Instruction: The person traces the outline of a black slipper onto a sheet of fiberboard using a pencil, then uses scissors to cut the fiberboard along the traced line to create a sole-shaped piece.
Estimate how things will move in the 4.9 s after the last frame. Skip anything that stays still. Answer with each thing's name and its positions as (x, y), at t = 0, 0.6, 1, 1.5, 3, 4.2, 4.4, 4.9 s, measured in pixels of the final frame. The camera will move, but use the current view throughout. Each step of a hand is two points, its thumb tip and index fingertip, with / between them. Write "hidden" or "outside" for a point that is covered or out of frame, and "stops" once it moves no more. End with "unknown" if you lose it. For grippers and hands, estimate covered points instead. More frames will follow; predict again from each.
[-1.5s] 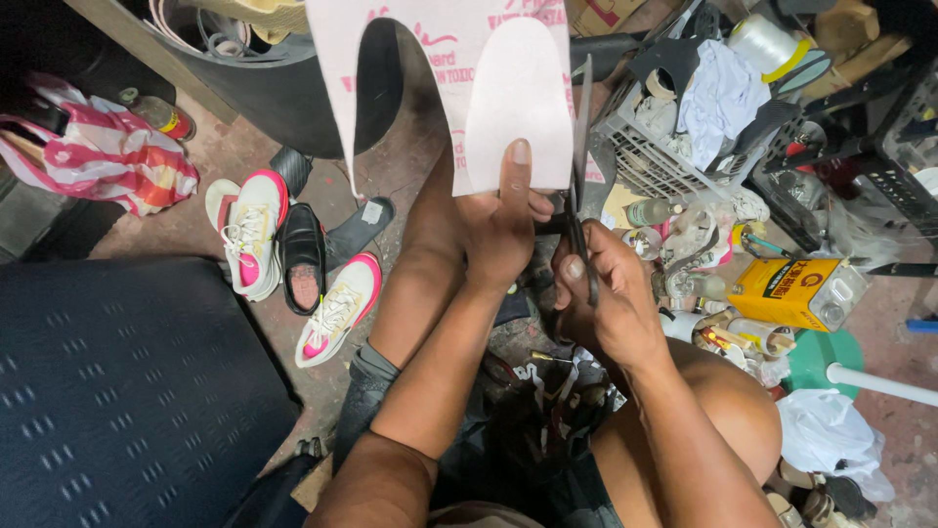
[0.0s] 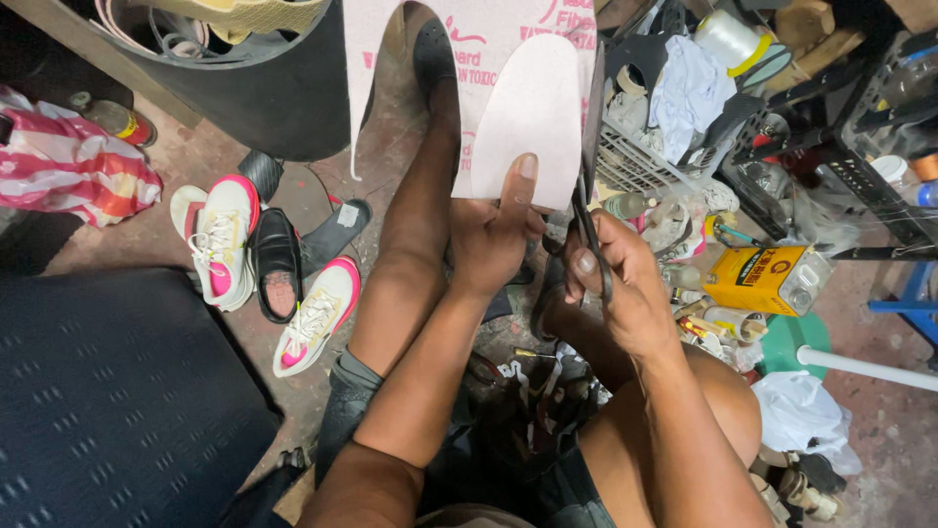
black metal scissors: (580, 208) (581, 209) (586, 204) (595, 207) (527, 212) (659, 444) (658, 432) (641, 428)
pink printed fiberboard sheet: (481, 51) (484, 53) (494, 57) (513, 51) (374, 55) (612, 304) (617, 307) (619, 318)
pale sole-shaped template piece: (528, 125) (530, 127) (536, 132) (547, 140) (447, 204) (582, 408) (586, 407) (579, 411)
left hand: (531, 164)/(540, 183) (531, 165)/(541, 181) (533, 170)/(545, 183) (543, 177)/(553, 193) (448, 241)/(453, 223) (573, 435)/(567, 416) (579, 438)/(573, 414) (566, 439)/(556, 419)
right hand: (578, 255)/(573, 259) (570, 257)/(574, 264) (582, 251)/(577, 264) (581, 246)/(574, 254) (526, 278)/(537, 285) outside/(633, 498) (660, 507)/(626, 485) (636, 510)/(637, 503)

